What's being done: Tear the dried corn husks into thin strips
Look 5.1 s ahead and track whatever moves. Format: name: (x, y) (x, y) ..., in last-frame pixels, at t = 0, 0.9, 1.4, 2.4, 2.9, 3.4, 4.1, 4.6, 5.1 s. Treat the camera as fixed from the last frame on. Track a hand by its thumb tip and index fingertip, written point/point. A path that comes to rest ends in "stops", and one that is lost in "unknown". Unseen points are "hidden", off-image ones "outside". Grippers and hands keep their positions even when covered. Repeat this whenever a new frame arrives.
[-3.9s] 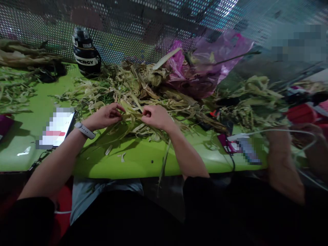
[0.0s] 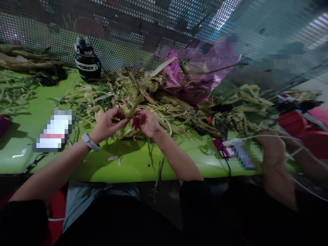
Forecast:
long pale green corn husk: (130, 114) (128, 121) (127, 122) (126, 116) (126, 119) (125, 118) (126, 116) (126, 114) (129, 112)
left hand: (127, 122)/(125, 119) (129, 127)/(125, 127) (127, 125)/(123, 122) (126, 124)/(120, 125) (126, 126)/(122, 129) (122, 126)/(120, 129) (122, 125)/(122, 127) (119, 120)/(119, 120) unknown
right hand: (134, 114)/(132, 115) (125, 122)/(134, 121) (127, 122)/(132, 121) (127, 123)/(131, 122) (126, 126)/(130, 127) (128, 125)/(129, 127) (128, 123)/(129, 126) (133, 118)/(131, 119) (173, 98)/(172, 101)

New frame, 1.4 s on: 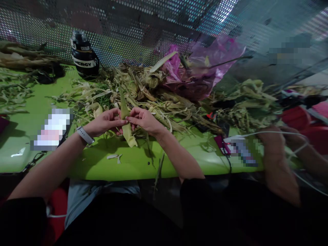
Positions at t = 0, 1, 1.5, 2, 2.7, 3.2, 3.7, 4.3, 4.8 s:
long pale green corn husk: (126, 120) (125, 114) (124, 116) (124, 116) (125, 114) (125, 112) (128, 110) (132, 107) (134, 106)
left hand: (126, 123)/(122, 120) (125, 122)/(119, 123) (124, 124)/(121, 127) (120, 124)/(119, 127) (121, 123)/(121, 125) (118, 118)/(117, 118) unknown
right hand: (126, 120)/(131, 119) (125, 121)/(130, 120) (125, 124)/(129, 124) (127, 123)/(128, 125) (127, 121)/(128, 123) (132, 116)/(130, 117) (173, 94)/(172, 98) (127, 119)/(129, 121) (127, 114)/(130, 119)

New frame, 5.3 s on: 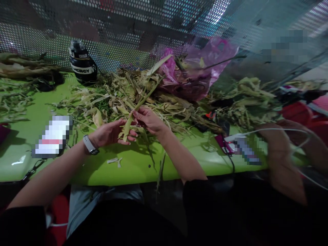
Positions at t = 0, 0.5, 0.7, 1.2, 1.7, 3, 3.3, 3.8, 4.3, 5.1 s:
long pale green corn husk: (134, 111) (137, 108) (141, 104) (138, 97) (141, 101) (138, 102) (141, 99) (137, 102) (139, 102) (138, 98)
left hand: (124, 121)/(133, 126) (126, 125)/(129, 133) (127, 128)/(131, 135) (130, 127)/(130, 125) (133, 132)/(132, 127) (107, 141)/(103, 140) (102, 123)/(100, 118) (122, 121)/(120, 114) (126, 123)/(124, 117) (130, 127)/(126, 122)
right hand: (132, 112)/(131, 116) (134, 114)/(131, 116) (136, 114)/(132, 117) (126, 115)/(127, 119) (130, 111)/(132, 117) (129, 113)/(136, 117) (130, 114)/(135, 116) (127, 118)/(129, 118) (131, 114)/(133, 114) (128, 116)/(130, 116)

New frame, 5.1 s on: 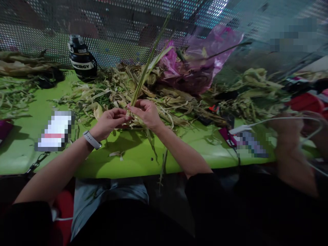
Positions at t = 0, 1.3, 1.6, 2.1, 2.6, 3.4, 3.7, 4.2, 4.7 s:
long pale green corn husk: (138, 89) (137, 93) (137, 94) (136, 95) (135, 101) (133, 103) (133, 103) (136, 106) (132, 103)
left hand: (131, 118)/(127, 115) (107, 101)/(105, 103) (116, 105)/(116, 107) (114, 104)/(116, 107) (124, 117)/(122, 117) (127, 120)/(122, 118) (127, 119)/(122, 114) (127, 118)/(120, 113) (117, 110)/(112, 106)
right hand: (129, 108)/(131, 108) (125, 120)/(123, 116) (123, 120)/(121, 116) (127, 110)/(126, 110) (127, 106)/(128, 107) (124, 111)/(129, 114) (125, 111)/(127, 114) (125, 109)/(126, 109) (157, 80)/(152, 87)

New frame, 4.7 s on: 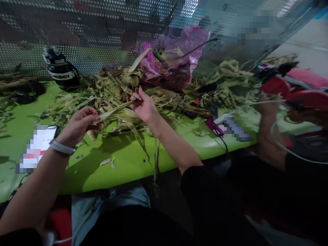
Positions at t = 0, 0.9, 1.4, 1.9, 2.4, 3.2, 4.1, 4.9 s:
long pale green corn husk: (116, 109) (89, 112) (81, 107) (100, 112) (96, 97) (117, 102) (84, 103) (81, 102)
left hand: (100, 119)/(96, 116) (70, 112)/(67, 107) (54, 89)/(48, 92) (111, 122)/(113, 124) (104, 117)/(106, 122) (108, 123)/(110, 125) (87, 112)/(89, 111) (89, 111)/(90, 111)
right hand: (137, 85)/(133, 91) (115, 120)/(105, 114) (111, 123)/(111, 126) (109, 124)/(111, 126) (106, 126)/(108, 126) (115, 107)/(114, 112) (103, 122)/(103, 120) (98, 69)/(100, 70)

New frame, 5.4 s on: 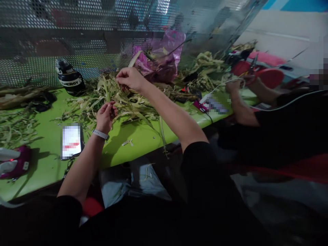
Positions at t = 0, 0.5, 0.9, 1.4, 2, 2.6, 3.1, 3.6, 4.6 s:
long pale green corn husk: (109, 92) (115, 92) (118, 97) (123, 108) (116, 111) (116, 116) (116, 112) (121, 104) (117, 112)
left hand: (113, 103)/(114, 104) (118, 108)/(118, 108) (120, 111)/(122, 111) (112, 113)/(115, 115) (112, 112)/(115, 114) (115, 109)/(116, 111) (116, 110)/(117, 112) (118, 113)/(117, 114) (116, 115)/(117, 117)
right hand: (114, 79)/(118, 80) (118, 101)/(119, 101) (120, 104)/(121, 104) (140, 91)/(145, 92) (124, 110)/(127, 112) (117, 118)/(116, 118) (117, 108)/(116, 109) (133, 104)/(134, 106) (119, 110)/(124, 109)

